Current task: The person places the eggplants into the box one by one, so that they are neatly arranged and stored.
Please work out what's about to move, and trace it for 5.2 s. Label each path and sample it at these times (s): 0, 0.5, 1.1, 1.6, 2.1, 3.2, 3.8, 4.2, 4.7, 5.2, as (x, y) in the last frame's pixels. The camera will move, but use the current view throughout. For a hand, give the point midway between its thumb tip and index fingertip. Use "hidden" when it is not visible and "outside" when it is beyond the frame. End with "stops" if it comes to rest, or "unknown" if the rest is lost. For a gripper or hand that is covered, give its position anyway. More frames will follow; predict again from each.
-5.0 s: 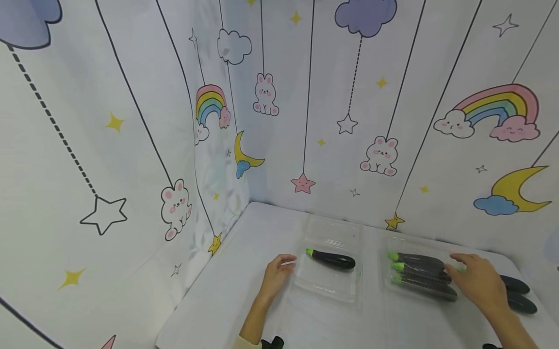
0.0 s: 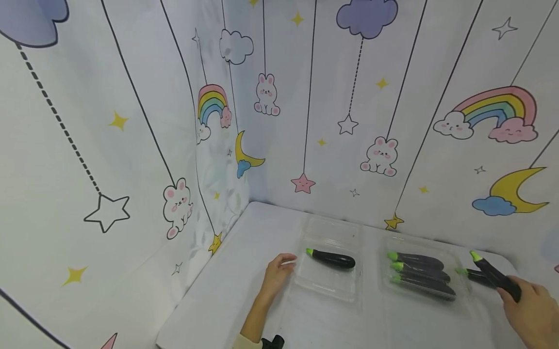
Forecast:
dark eggplant with green stem: (496, 276) (490, 269) (480, 265) (467, 260) (448, 254) (409, 251) (391, 250) (378, 250) (360, 252) (348, 253)
right hand: (518, 291) (510, 282) (497, 275) (481, 267) (459, 261) (418, 257) (399, 255) (386, 255) (369, 257) (356, 257)

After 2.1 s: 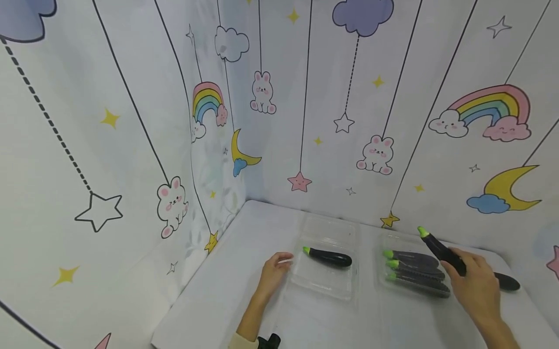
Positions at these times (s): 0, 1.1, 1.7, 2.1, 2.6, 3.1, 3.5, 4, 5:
dark eggplant with green stem: (443, 252) (404, 249) (386, 248) (373, 248) (356, 251) (344, 251) (336, 253) (327, 257) (326, 265)
right hand: (453, 258) (413, 255) (394, 253) (382, 253) (365, 255) (352, 255) (343, 257) (337, 263) (334, 270)

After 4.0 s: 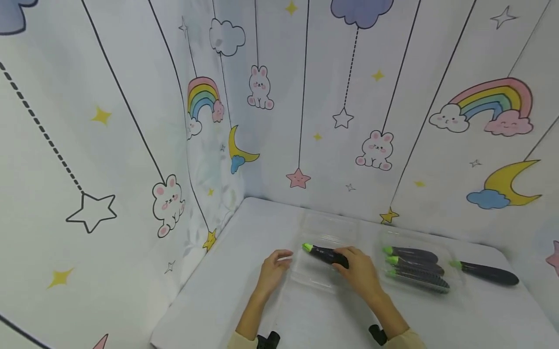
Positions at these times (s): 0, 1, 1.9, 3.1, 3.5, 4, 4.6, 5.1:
right hand: (336, 260) (333, 267) (335, 265) (377, 247) (392, 243) (408, 243) (429, 246) (446, 248)

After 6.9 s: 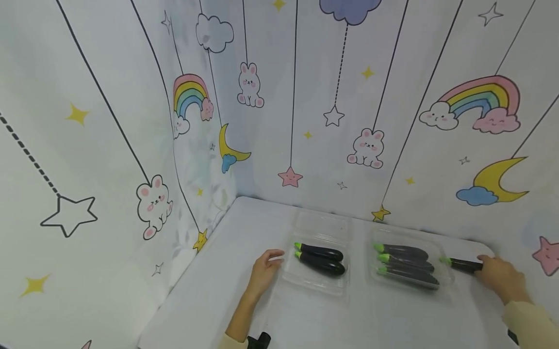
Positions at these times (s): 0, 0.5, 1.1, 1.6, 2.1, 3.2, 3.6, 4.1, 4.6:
dark eggplant with green stem: (470, 267) (472, 263) (474, 260) (475, 252) (473, 246) (460, 243) (457, 244) (442, 241) (423, 240)

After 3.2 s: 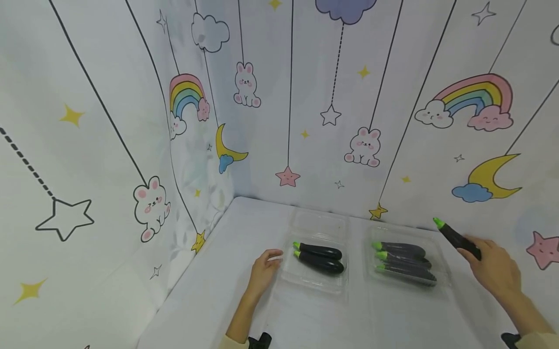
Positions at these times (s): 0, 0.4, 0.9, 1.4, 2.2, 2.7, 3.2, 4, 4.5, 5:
dark eggplant with green stem: (459, 239) (455, 241) (443, 237) (428, 236) (405, 238) (389, 239) (376, 240) (349, 249) (334, 252) (321, 257)
right hand: (468, 246) (464, 247) (452, 242) (434, 242) (411, 243) (396, 244) (382, 245) (355, 252) (340, 256) (326, 259)

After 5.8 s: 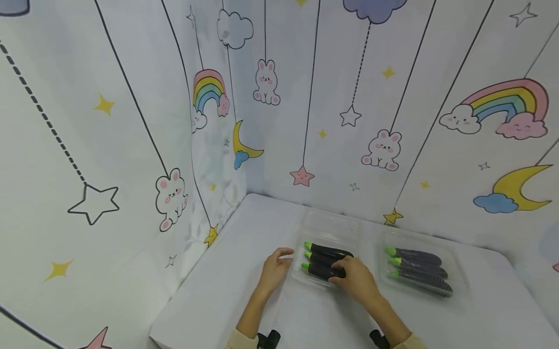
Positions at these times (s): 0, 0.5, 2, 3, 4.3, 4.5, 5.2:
left hand: (294, 257) (294, 257) (299, 233) stops
right hand: (333, 277) (334, 277) (368, 249) stops

